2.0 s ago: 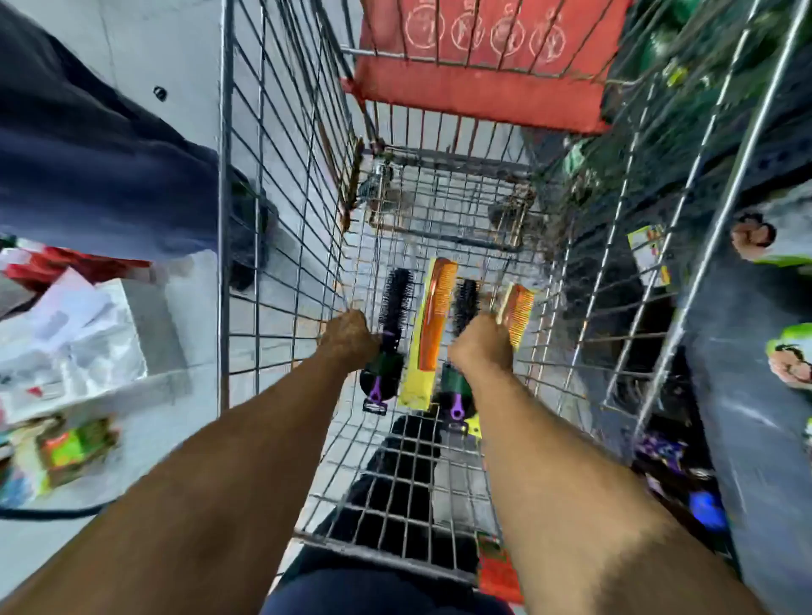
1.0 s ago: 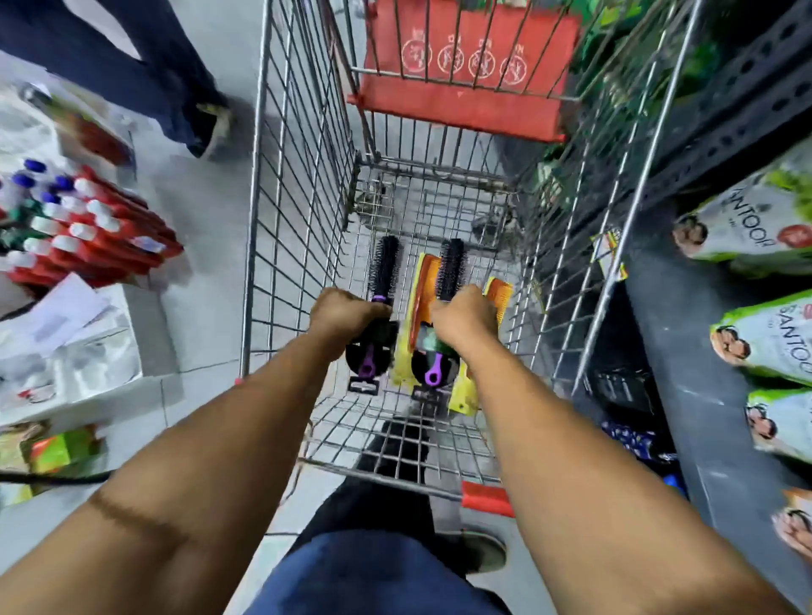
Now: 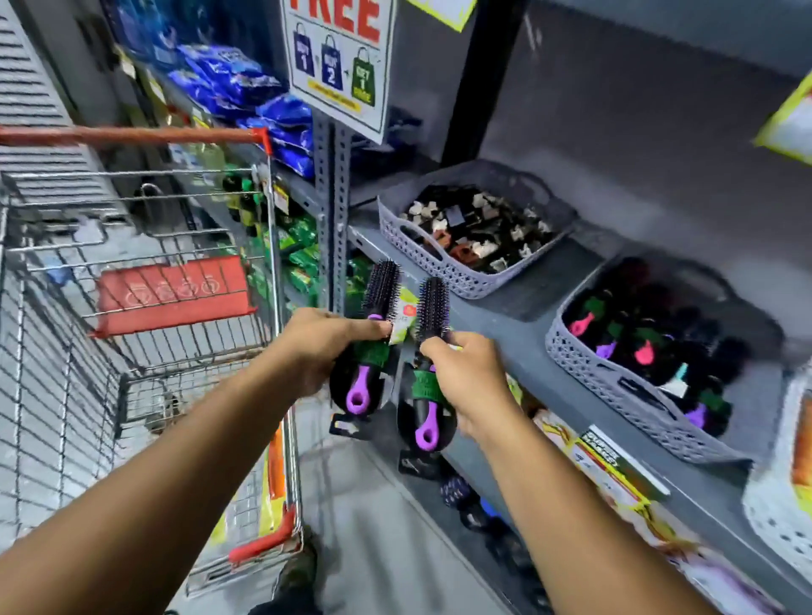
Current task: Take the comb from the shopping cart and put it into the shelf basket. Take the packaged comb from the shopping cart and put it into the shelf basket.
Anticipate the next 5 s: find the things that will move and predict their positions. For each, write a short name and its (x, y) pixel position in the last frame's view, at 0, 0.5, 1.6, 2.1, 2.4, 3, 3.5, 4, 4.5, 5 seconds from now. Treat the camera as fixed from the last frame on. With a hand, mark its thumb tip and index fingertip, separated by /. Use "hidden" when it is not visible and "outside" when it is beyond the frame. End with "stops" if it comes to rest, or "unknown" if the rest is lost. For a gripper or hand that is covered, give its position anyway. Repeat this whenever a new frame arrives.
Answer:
round hairbrush with purple handle: (372, 342) (621, 327) (647, 343) (635, 336) stops
round hairbrush with purple handle: (429, 361) (680, 375) (704, 388) (714, 379) hidden hidden hidden hidden hidden hidden
orange comb on yellow card: (212, 472) (212, 472) (212, 472) (212, 472) (212, 472) (212, 472) (211, 470) (211, 462) (208, 462) (180, 385)
orange comb on yellow card: (273, 476) (273, 476) (273, 476) (273, 476) (273, 476) (273, 476) (285, 465) (277, 459) (269, 457) (254, 384)
left hand: (389, 336)/(379, 342) (660, 328)/(647, 320) (675, 343)/(649, 326) (658, 326)/(640, 322) (454, 314)/(449, 305) (137, 421)/(147, 431) (206, 471)/(190, 482) (208, 489)/(197, 490) (211, 459)/(214, 470) (190, 384)/(193, 396)
right hand: (421, 344)/(422, 361) (688, 347)/(696, 367) (714, 378)/(749, 367) (713, 332)/(759, 317) (511, 295)/(529, 269) (195, 382)/(208, 375) (263, 459)/(278, 457) (268, 451)/(279, 453) (255, 445)/(261, 449) (238, 370)/(241, 385)

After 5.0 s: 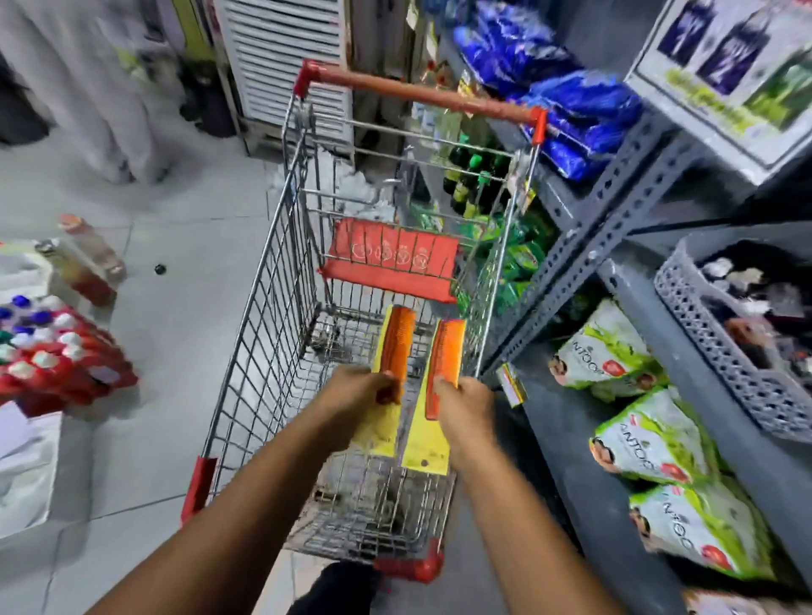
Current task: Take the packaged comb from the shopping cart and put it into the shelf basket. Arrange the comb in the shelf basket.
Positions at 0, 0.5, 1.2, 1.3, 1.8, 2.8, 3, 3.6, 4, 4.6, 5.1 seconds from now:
orange comb on yellow card: (387, 378) outside outside outside outside outside outside outside outside outside outside
orange comb on yellow card: (438, 393) outside hidden hidden outside outside outside outside outside outside outside
left hand: (393, 378)/(396, 395) outside unknown
right hand: (435, 380)/(436, 399) outside unknown

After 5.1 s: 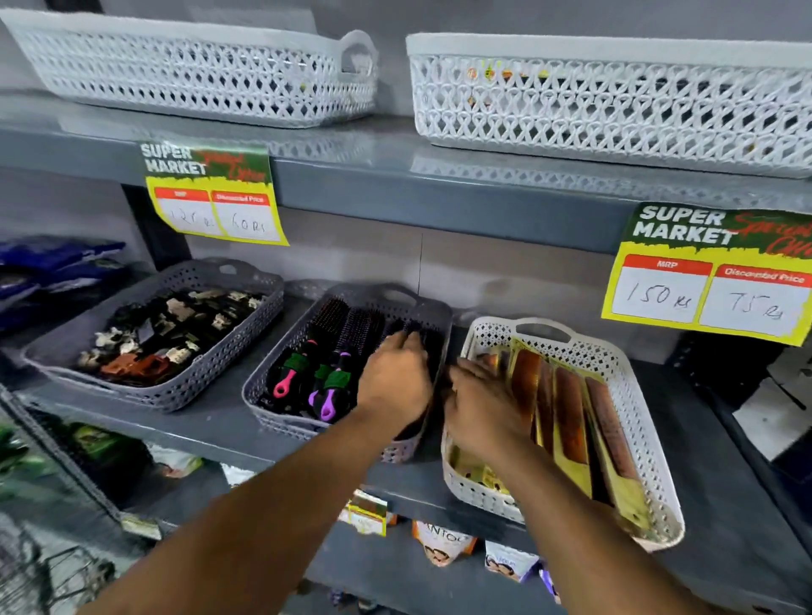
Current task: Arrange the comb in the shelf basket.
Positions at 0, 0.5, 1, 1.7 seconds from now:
left hand: (412, 360)/(407, 349) (360, 390)/(337, 371) (379, 393)/(359, 363) (372, 364)/(367, 350)
right hand: (442, 392)/(440, 368) (393, 412)/(392, 372) (395, 410)/(394, 380) (386, 400)/(394, 363)

